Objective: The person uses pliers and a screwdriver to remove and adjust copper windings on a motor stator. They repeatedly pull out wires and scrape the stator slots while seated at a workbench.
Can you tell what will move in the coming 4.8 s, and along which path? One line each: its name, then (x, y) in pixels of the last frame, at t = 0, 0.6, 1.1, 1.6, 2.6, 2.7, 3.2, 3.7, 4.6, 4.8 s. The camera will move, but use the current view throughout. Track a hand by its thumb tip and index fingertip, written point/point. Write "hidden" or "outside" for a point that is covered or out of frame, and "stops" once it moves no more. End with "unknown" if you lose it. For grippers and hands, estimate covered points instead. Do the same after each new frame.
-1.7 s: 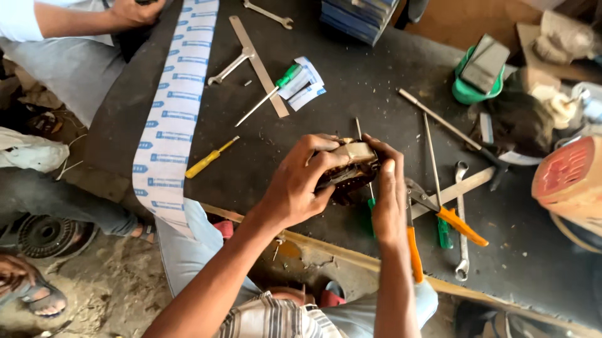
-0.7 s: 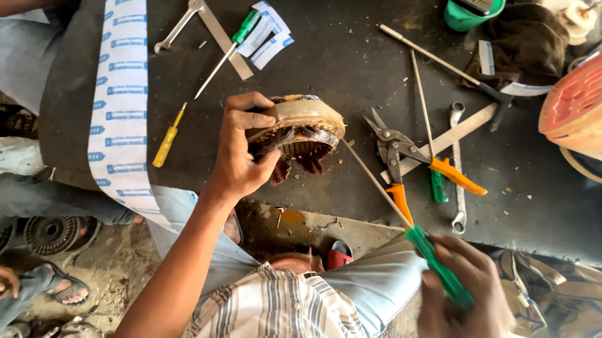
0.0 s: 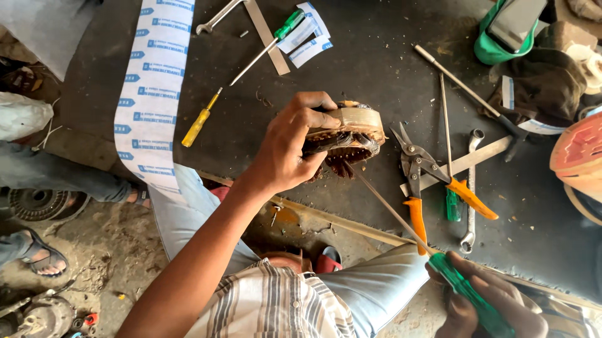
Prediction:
motor stator with copper windings: (344, 134) (356, 138) (372, 143) (372, 143) (378, 146) stops
long green-handled screwdriver: (428, 251) (393, 209) (441, 177) (446, 147) (404, 204) (444, 199) (452, 186) (347, 219) (323, 241) (340, 248)
left hand: (328, 140)/(332, 119) (342, 148)/(352, 124) (362, 151)/(378, 125) (362, 147)/(381, 125) (362, 144)/(390, 123) stops
right hand: (467, 283)/(491, 277) (410, 246)/(428, 223) (527, 199)/(485, 166) (511, 103)/(459, 133) (437, 207)/(399, 195) (529, 209)/(471, 200) (582, 204)/(518, 197) (313, 258)/(313, 247) (282, 325)/(293, 296) outside/(321, 306)

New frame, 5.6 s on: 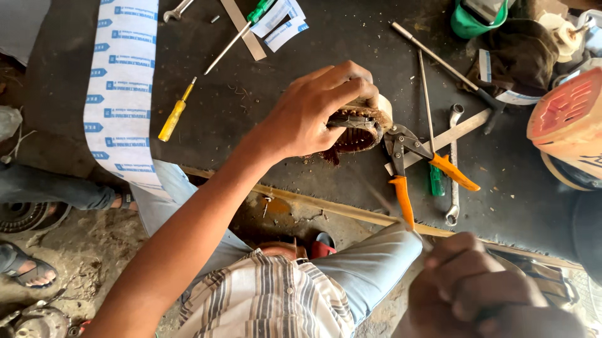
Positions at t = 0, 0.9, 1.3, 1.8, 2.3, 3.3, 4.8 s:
motor stator with copper windings: (359, 121) (362, 118) (358, 119) (353, 114) (354, 113) (356, 114) (344, 121)
long green-handled screwdriver: (425, 244) (353, 160) (355, 162) stops
small yellow screwdriver: (178, 109) (178, 109) (178, 109) (178, 109) (178, 109) (178, 109) (357, 206)
left hand: (346, 125)/(366, 98) (348, 120)/(369, 90) (351, 117)/(369, 84) (343, 105)/(363, 80) (342, 110)/(360, 76) (342, 117)/(357, 91) (331, 211)/(332, 190)
right hand: (498, 327)/(484, 320) (322, 171)/(337, 150) (338, 163)/(341, 155) (320, 171)/(334, 154) (328, 159)/(332, 155) (335, 164)/(339, 157) (361, 209)/(355, 188)

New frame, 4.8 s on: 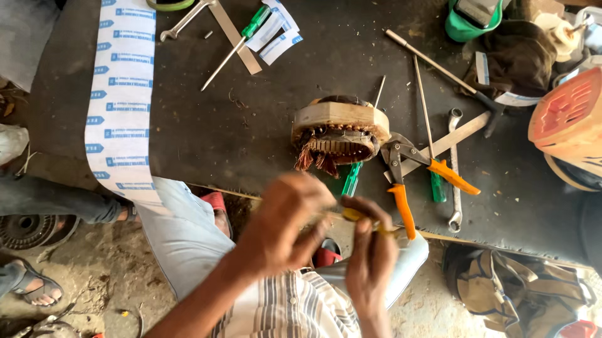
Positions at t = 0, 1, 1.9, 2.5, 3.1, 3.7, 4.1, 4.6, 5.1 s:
small yellow screwdriver: (356, 216) (353, 181) (369, 179) (365, 173) (350, 169) (371, 177) (364, 176) (359, 161) (345, 153)
left hand: (329, 221)/(329, 201) (314, 156)/(317, 98) (319, 169)/(314, 98) (320, 168)/(311, 97) (317, 168)/(308, 99) (320, 170)/(308, 100) (321, 172)/(308, 100) (316, 164)/(308, 100) (315, 167)/(307, 99)
right hand: (361, 218)/(354, 196) (346, 172)/(351, 172) (354, 180)/(362, 168) (352, 167)/(360, 161) (350, 159)/(356, 163) (376, 166)/(376, 169) (366, 165)/(368, 167) (359, 151)/(364, 156) (350, 145)/(352, 151)

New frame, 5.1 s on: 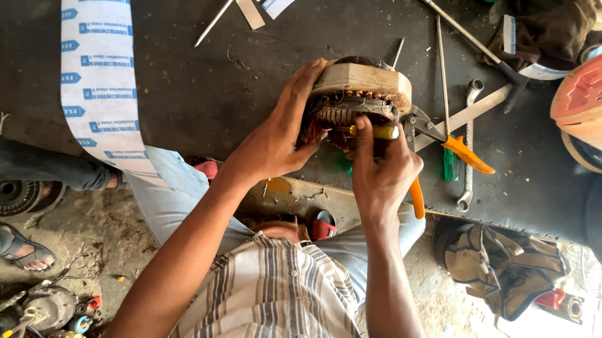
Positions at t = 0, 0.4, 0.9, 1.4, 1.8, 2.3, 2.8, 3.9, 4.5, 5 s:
small yellow screwdriver: (365, 131) (366, 132) (359, 132) (348, 130) (354, 141) (362, 145) (360, 150) (382, 152) (382, 144) (383, 137)
right hand: (362, 119)/(364, 125) (365, 123)/(368, 132) (356, 122)/(363, 126) (348, 125)/(357, 127) (362, 130)/(362, 135) (372, 138)/(367, 143) (364, 139)/(368, 146) (380, 159)/(385, 135) (333, 139)/(342, 126) (343, 138)/(345, 137)

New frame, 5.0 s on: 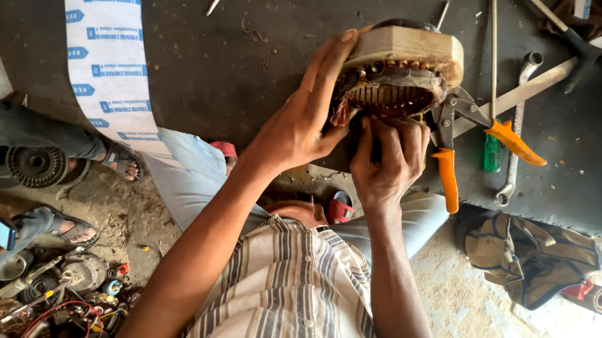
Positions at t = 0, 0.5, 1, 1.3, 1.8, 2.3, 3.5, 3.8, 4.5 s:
small yellow screwdriver: (420, 118) (420, 118) (420, 118) (423, 144) (438, 164) (411, 113) (413, 126) (423, 130) (400, 115)
left hand: (354, 123)/(343, 45) (347, 126)/(345, 42) (363, 135)/(346, 42) (370, 135)/(342, 47) (364, 126)/(344, 50) (364, 130)/(345, 51) (355, 120)/(344, 47) stops
right hand: (369, 120)/(372, 120) (377, 126)/(381, 122) (406, 149)/(416, 137) (424, 159)/(430, 147) (451, 180)/(472, 170) (419, 126)/(440, 110) (426, 137)/(441, 128) (434, 136)/(452, 127) (409, 110)/(428, 97)

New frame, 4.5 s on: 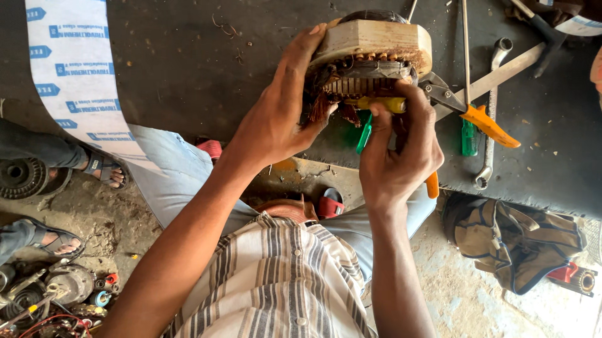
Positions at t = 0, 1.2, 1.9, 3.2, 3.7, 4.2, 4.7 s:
motor stator with copper windings: (367, 58) (367, 57) (367, 58) (365, 58) (372, 60) (372, 54) (384, 58)
small yellow screwdriver: (371, 103) (373, 105) (368, 107) (394, 105) stops
left hand: (333, 111)/(310, 37) (331, 115)/(306, 36) (333, 111)/(308, 38) (328, 112)/(306, 34) (329, 117)/(307, 42) (345, 116)/(313, 28) (379, 98)/(358, 13)
right hand: (383, 99)/(400, 85) (395, 102)/(405, 90) (385, 100)/(396, 85) (330, 114)/(360, 95) (350, 110)/(353, 109) (352, 110)/(362, 110) (358, 113)/(367, 122)

